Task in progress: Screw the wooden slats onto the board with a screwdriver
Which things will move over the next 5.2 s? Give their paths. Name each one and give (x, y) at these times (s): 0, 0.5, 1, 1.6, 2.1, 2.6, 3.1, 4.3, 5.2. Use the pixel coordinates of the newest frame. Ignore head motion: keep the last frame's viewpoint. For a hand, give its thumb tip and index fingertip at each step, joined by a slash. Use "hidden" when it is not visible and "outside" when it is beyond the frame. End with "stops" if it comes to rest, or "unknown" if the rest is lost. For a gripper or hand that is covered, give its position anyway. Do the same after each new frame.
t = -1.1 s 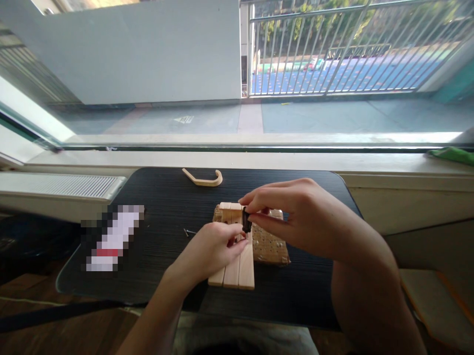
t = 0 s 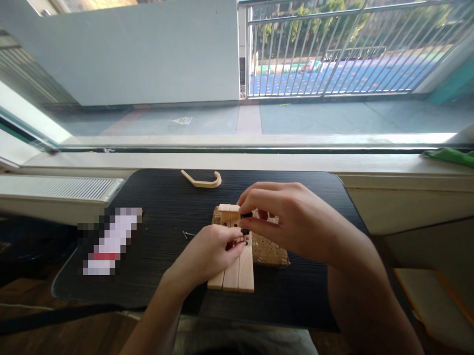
right hand: (245, 219)/(245, 222) (244, 217)/(244, 217) (246, 220)/(241, 225) (246, 219)/(245, 222) (246, 216)/(249, 219) (249, 217)/(244, 219) (249, 219)/(227, 218) (248, 220)/(234, 221) (242, 224)/(240, 215)

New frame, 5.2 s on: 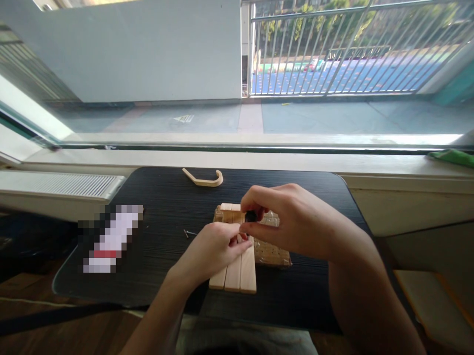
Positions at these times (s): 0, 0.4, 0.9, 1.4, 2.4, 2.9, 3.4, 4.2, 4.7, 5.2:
left hand: (249, 240)/(238, 252) (247, 242)/(238, 254) (235, 235)/(236, 245) (244, 238)/(240, 233) (248, 231)/(247, 232) (246, 232)/(244, 236) (249, 228)/(248, 234) (246, 230)/(241, 243) (244, 231)/(245, 237) (246, 229)/(248, 231)
right hand: (245, 224)/(243, 215) (248, 227)/(229, 224) (244, 225)/(236, 232) (242, 227)/(242, 229) (256, 218)/(243, 222) (253, 217)/(242, 224) (252, 216)/(242, 219) (250, 218)/(237, 227) (247, 216)/(240, 226) (246, 213)/(242, 217)

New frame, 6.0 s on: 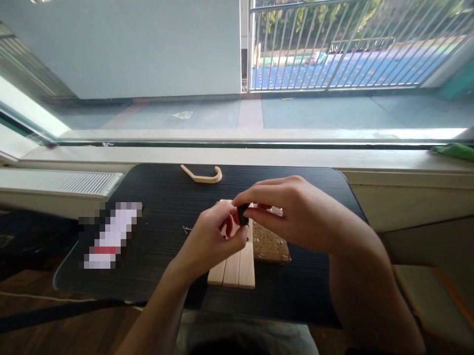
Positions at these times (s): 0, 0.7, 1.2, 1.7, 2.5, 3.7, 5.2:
small black stubby screwdriver: (243, 214) (244, 211) (245, 212) (246, 219) (246, 219) (246, 223) (250, 226)
left hand: (241, 226)/(237, 229) (241, 226)/(238, 230) (242, 228)/(239, 235) (241, 228)/(237, 235) (240, 231)/(235, 239) (238, 236)/(234, 246) (230, 224)/(226, 241)
right hand: (247, 210)/(238, 217) (243, 212)/(241, 212) (245, 219)/(237, 215) (251, 218)/(240, 227) (247, 221)/(238, 223) (243, 226)/(245, 224) (248, 229)/(249, 233)

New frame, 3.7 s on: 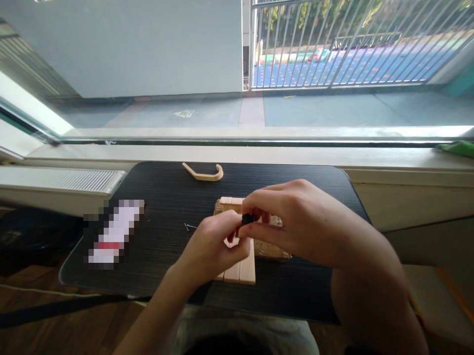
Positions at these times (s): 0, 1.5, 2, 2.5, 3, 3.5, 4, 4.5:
left hand: (239, 233)/(234, 242) (231, 221)/(227, 237) (252, 229)/(243, 233) (252, 229)/(249, 229) (253, 229)/(245, 238) (251, 228)/(249, 233) (250, 227)/(244, 236) (250, 229)/(243, 230)
right hand: (244, 223)/(246, 221) (249, 225)/(250, 230) (241, 220)/(242, 219) (251, 224)/(244, 228) (249, 221)/(243, 228) (253, 218)/(245, 227) (250, 220)/(239, 225) (250, 220)/(240, 225)

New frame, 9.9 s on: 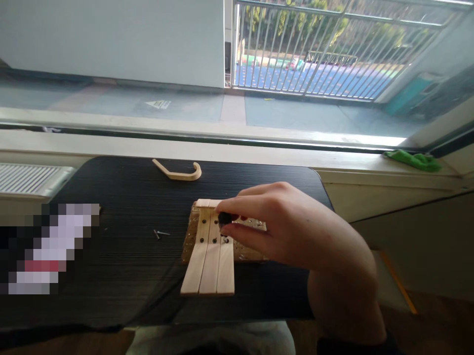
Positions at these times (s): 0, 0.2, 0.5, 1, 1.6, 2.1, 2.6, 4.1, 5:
small black stubby screwdriver: (226, 220) (226, 221) (225, 223) (226, 229) (225, 223) (230, 220) (229, 218) (214, 222) (220, 221)
right hand: (225, 229)/(223, 230) (225, 231)/(223, 232) (220, 231)/(226, 235) (232, 233)/(220, 237) (233, 219)/(224, 229) (240, 221)/(229, 230) (236, 214)/(229, 225) (223, 219)/(223, 229) (230, 220)/(225, 228)

